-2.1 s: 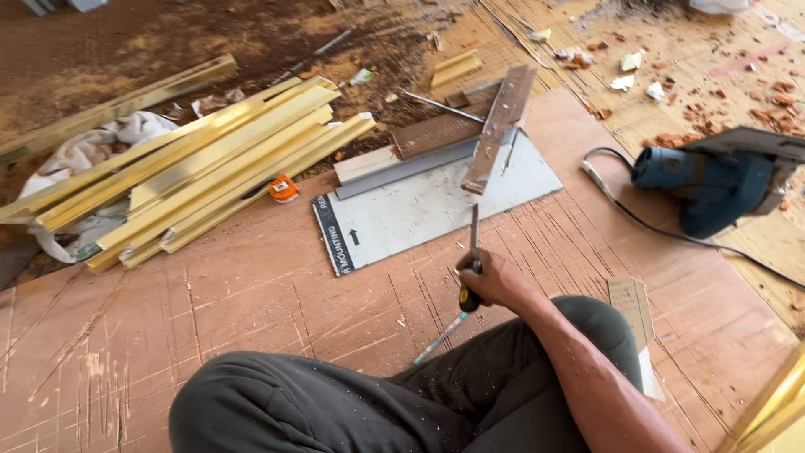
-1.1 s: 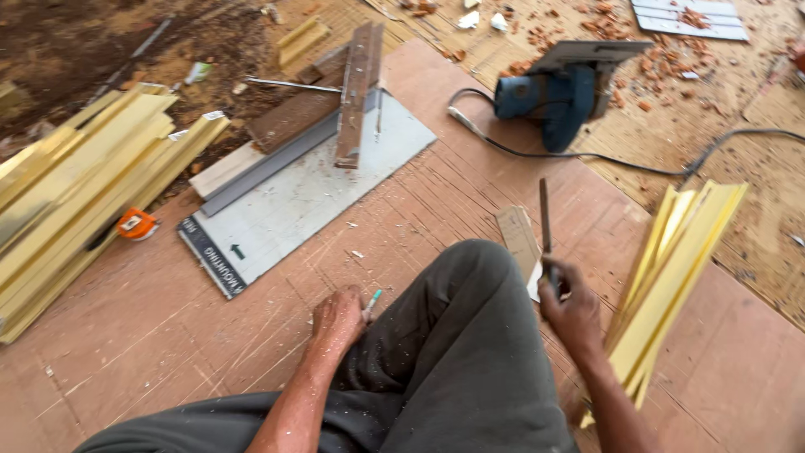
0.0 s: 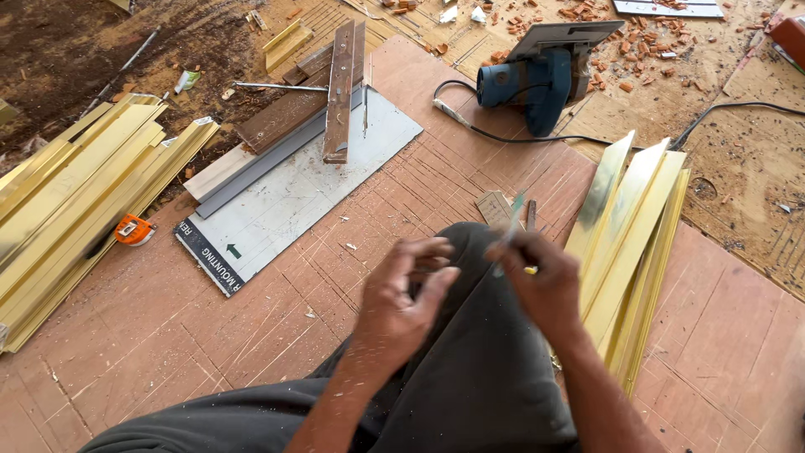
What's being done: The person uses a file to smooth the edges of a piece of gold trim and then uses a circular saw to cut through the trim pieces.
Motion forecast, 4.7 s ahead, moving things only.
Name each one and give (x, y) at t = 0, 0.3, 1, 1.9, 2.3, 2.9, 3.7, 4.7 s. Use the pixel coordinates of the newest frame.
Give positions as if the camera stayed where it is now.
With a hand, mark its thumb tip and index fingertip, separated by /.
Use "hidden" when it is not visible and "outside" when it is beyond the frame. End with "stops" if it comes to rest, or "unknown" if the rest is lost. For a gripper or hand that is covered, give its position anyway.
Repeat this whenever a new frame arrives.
green and white pencil: (509, 233) (523, 223) hidden hidden hidden hidden (405, 228) (405, 228)
left hand: (450, 268)/(447, 249) (370, 280)/(364, 273) (389, 302)/(380, 313) (374, 316)/(351, 327) (331, 331)/(327, 354) (362, 327)/(355, 353) (319, 263)/(309, 263) (288, 278)/(272, 285)
right hand: (496, 250)/(498, 229) (510, 231)/(527, 211) (495, 191)/(492, 198) (407, 260)/(423, 242) (396, 292)/(418, 249) (406, 226)/(412, 213) (293, 293)/(299, 285) (312, 292)/(305, 283)

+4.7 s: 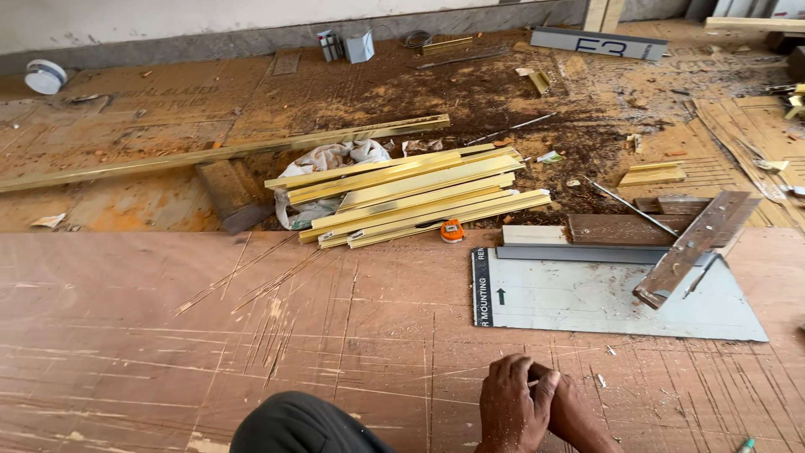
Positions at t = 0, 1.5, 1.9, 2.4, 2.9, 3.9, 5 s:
left hand: (556, 375)/(529, 363) (550, 379)/(532, 377) (547, 379)/(529, 376) (547, 379)/(527, 376) (545, 377)/(527, 375) (524, 384)/(510, 365) (531, 371)/(513, 360)
right hand: (533, 390)/(530, 376) (529, 393)/(526, 376) (531, 394)/(525, 377) (529, 392)/(521, 374) (529, 391)/(521, 372) (514, 381)/(516, 361) (514, 379)/(515, 362)

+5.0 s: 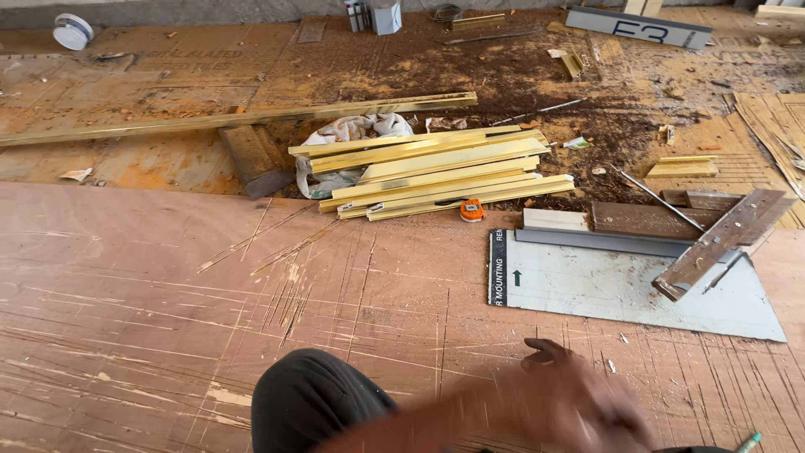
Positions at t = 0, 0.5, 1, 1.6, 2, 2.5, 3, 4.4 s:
long gold trim strip: (237, 118) (237, 118) (237, 118) (244, 102) (261, 120) (268, 212) (336, 295) (348, 321)
left hand: (545, 354)/(527, 342) (455, 276)/(440, 259) (461, 263)/(433, 240) (455, 274)/(428, 243) (461, 284)/(434, 252) (541, 358)/(545, 341) (456, 347)/(434, 302) (453, 349)/(462, 328)
right hand: (527, 361)/(528, 345) (534, 317)/(533, 304) (476, 107)/(479, 113) (458, 72)/(451, 77) (472, 93)/(464, 97) (510, 219)/(503, 207) (598, 325)/(600, 310) (464, 329)/(471, 317)

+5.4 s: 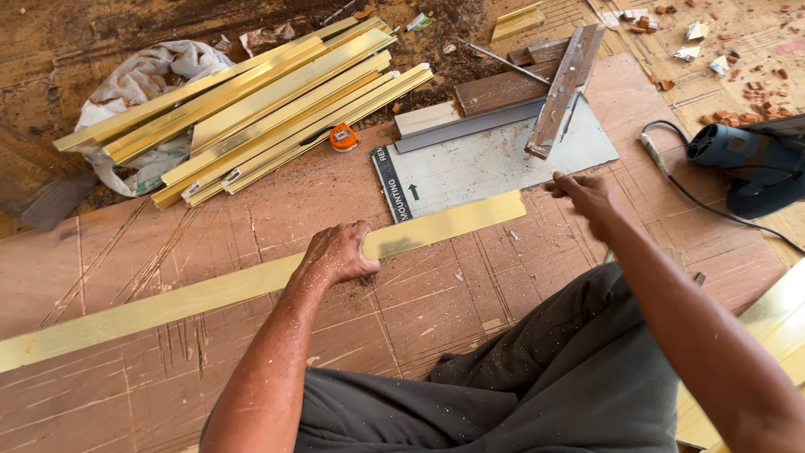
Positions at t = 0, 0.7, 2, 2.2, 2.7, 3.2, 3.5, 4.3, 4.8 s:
long gold trim strip: (262, 279) (259, 276) (254, 297) (248, 292) (235, 304) (216, 313) (232, 300) (351, 263) (352, 267)
left hand: (371, 266)/(365, 240) (387, 254)/(361, 226) (407, 248)/(376, 238) (449, 237)/(411, 243) (491, 225)/(454, 231) (258, 305)/(223, 297) (240, 306)/(198, 298) (358, 271)/(326, 258) (350, 272)/(346, 250)
right hand: (553, 178)/(552, 189) (499, 216)/(499, 192) (513, 202)/(499, 196) (524, 198)/(501, 194) (528, 199)/(504, 200) (521, 199)/(504, 201) (557, 187)/(535, 181) (559, 200)/(549, 194) (546, 197)/(540, 180)

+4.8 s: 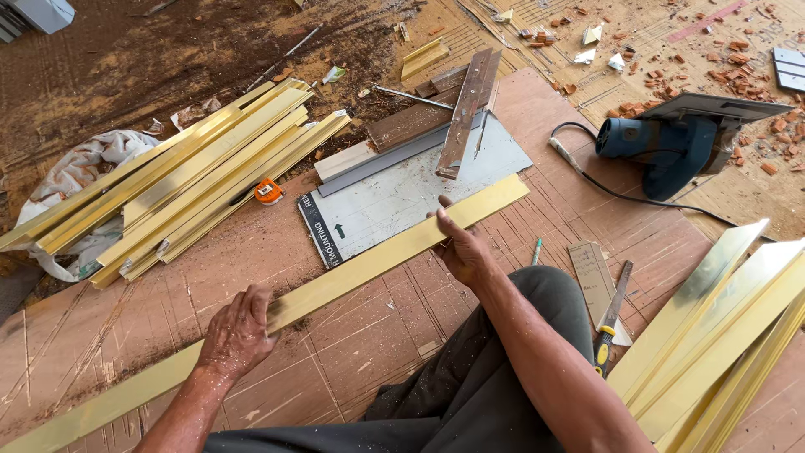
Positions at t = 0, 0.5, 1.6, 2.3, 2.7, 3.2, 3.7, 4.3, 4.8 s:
long gold trim strip: (269, 317) (272, 317) (235, 303) (250, 235) (266, 227) (285, 215) (276, 212) (232, 236) (264, 212)
left hand: (276, 322)/(265, 302) (272, 333)/(260, 316) (227, 325)/(219, 307) (236, 277)/(207, 257) (232, 274)/(211, 248) (253, 260)/(240, 230) (274, 238)/(261, 209) (163, 298)/(142, 265) (161, 279)/(141, 253)
right hand: (439, 215)/(441, 199) (470, 202)/(474, 197) (461, 185)/(476, 177) (398, 159)/(396, 162) (402, 159)/(400, 165) (393, 164)/(393, 171) (390, 163)/(391, 171) (388, 163)/(387, 171) (398, 157)/(398, 166)

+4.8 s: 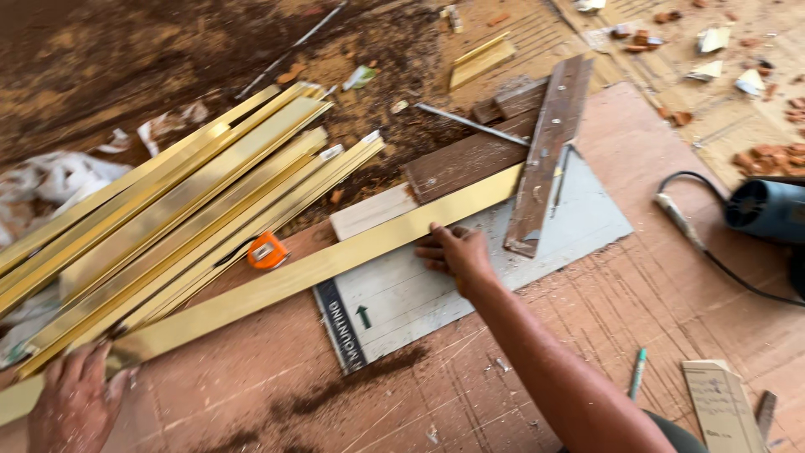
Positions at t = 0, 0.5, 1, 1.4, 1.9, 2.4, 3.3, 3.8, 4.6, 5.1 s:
long gold trim strip: (258, 296) (322, 267) (352, 250) (354, 246) (365, 238) (376, 231) (390, 229) (389, 228) (374, 232) (351, 245)
left hand: (126, 376)/(99, 343) (378, 270)/(376, 236) (410, 233)/(437, 206) (412, 225)/(441, 200) (430, 220)/(447, 196) (434, 216)/(450, 193) (468, 204)/(478, 176) (477, 193)/(485, 168) stops
right hand: (436, 227)/(433, 233) (435, 222)/(434, 228) (451, 214)/(447, 221) (457, 267)/(459, 283) (561, 165)/(554, 172) (563, 156)/(558, 166) (564, 155)/(556, 166) (566, 154)/(558, 166) (576, 157)/(562, 169) (659, 374)/(677, 349)

